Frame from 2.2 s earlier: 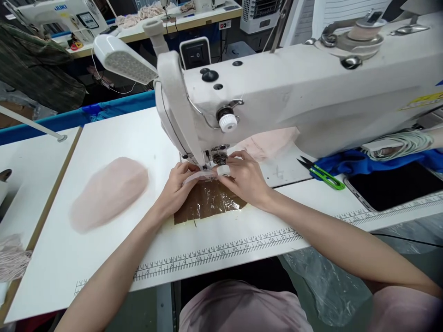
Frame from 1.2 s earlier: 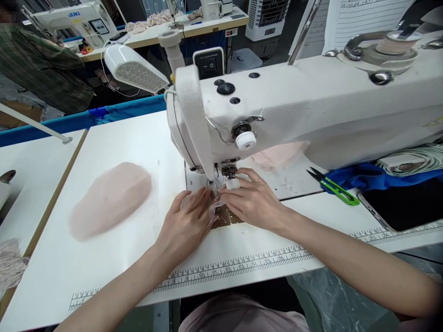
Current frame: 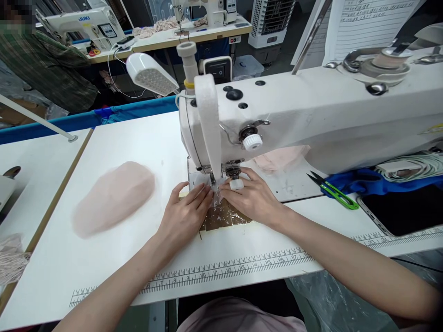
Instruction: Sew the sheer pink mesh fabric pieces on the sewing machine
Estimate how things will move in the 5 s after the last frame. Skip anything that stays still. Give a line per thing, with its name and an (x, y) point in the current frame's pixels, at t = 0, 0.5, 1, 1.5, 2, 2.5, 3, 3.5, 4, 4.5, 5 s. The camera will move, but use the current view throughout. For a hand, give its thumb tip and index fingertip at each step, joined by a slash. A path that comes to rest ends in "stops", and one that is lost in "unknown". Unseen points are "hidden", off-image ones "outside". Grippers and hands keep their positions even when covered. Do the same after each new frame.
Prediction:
sheer pink mesh fabric piece: (216, 191) (215, 189) (211, 187) (211, 205) (215, 204) (221, 204) (220, 203) (218, 219) (216, 208) stops
left hand: (206, 202)/(218, 193) (205, 197)/(217, 189) (212, 200)/(212, 183) (198, 194)/(210, 188) (202, 197)/(215, 191) (210, 204)/(218, 190) (210, 202)/(219, 189) unknown
right hand: (230, 187)/(224, 196) (231, 184)/(225, 193) (232, 182)/(226, 192) (229, 198)/(217, 202) (232, 196)/(224, 194) (229, 191)/(226, 192) (230, 190)/(226, 193) (226, 202)/(216, 200) (225, 205)/(224, 208) stops

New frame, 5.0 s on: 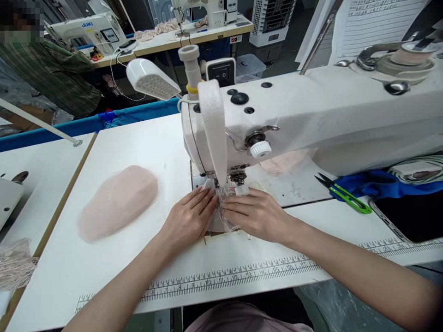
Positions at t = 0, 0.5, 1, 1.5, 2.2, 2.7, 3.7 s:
sheer pink mesh fabric piece: (219, 211) (220, 210) (221, 206) (221, 201) (218, 195) (217, 191) (213, 185)
left hand: (212, 212)/(221, 198) (213, 209)/(220, 196) (213, 211)/(222, 201) (213, 210)/(221, 201) (219, 214)/(221, 203) (218, 209)/(218, 194) (216, 204)/(216, 191)
right hand: (229, 210)/(226, 215) (230, 208)/(227, 213) (230, 202)/(225, 207) (231, 204)/(224, 206) (231, 202)/(224, 201) (229, 198)/(224, 195) (238, 183)/(235, 180)

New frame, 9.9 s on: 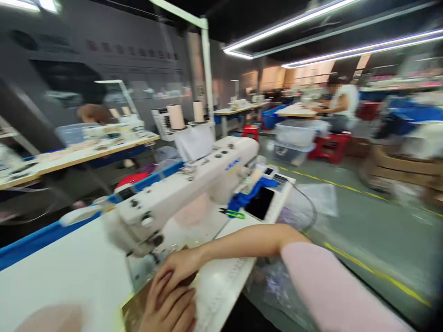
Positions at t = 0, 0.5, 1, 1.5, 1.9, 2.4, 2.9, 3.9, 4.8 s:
sheer pink mesh fabric piece: hidden (168, 278) (151, 296) (152, 293) (150, 292) (153, 292) (154, 292) (157, 295) (166, 281)
left hand: (196, 315)/(197, 306) (153, 288)/(161, 281) (135, 281)/(137, 269) (136, 295)/(144, 300) (139, 284)/(135, 291) (155, 277)/(157, 279) (148, 283)/(153, 276) (162, 288)/(157, 309) (151, 294)/(162, 271)
right hand: (152, 314)/(156, 307) (176, 256)/(176, 262) (151, 283)/(157, 286) (155, 296)/(158, 282) (154, 279)/(163, 273) (154, 282)/(161, 276) (158, 275)/(158, 275) (160, 283)/(163, 287) (164, 260)/(164, 265)

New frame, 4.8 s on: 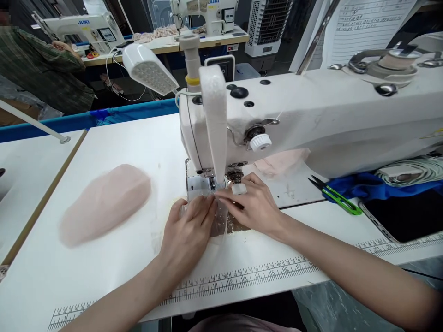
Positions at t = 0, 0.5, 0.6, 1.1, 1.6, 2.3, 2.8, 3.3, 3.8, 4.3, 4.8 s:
sheer pink mesh fabric piece: (220, 214) (218, 213) (218, 213) (220, 212) (219, 213) (213, 211) (210, 205) (213, 198) (219, 210) (216, 205) (213, 197)
left hand: (204, 215)/(219, 202) (212, 209)/(220, 196) (213, 208)/(221, 195) (214, 206)/(219, 194) (214, 205)/(218, 193) (221, 242)/(212, 226) (195, 210)/(205, 220) (212, 203)/(207, 213) (213, 219)/(221, 208) (209, 217)/(221, 205) (207, 204)/(216, 192)
right hand: (224, 194)/(221, 196) (224, 201)/(222, 196) (224, 200)/(223, 195) (224, 198)/(224, 195) (224, 197)/(224, 194) (228, 210)/(220, 212) (224, 209)/(222, 211) (227, 194)/(225, 197) (230, 206)/(227, 215) (232, 205)/(226, 214) (231, 195)/(222, 200)

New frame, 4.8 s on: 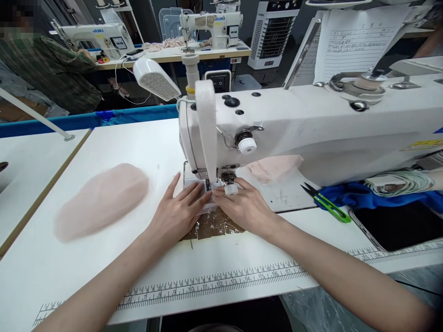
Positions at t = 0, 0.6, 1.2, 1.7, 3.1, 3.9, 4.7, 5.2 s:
sheer pink mesh fabric piece: (209, 198) (208, 203) (207, 197) (208, 195) (199, 212) (214, 202) (214, 197) (215, 197)
left hand: (203, 205)/(212, 194) (199, 211)/(213, 200) (199, 206)/(212, 196) (199, 203)/(210, 192) (190, 198)/(206, 192) (198, 208)/(211, 196) stops
right hand: (226, 197)/(217, 202) (223, 202)/(214, 204) (222, 196)/(214, 199) (220, 195)/(215, 198) (213, 214)/(207, 209) (221, 197)/(217, 193) stops

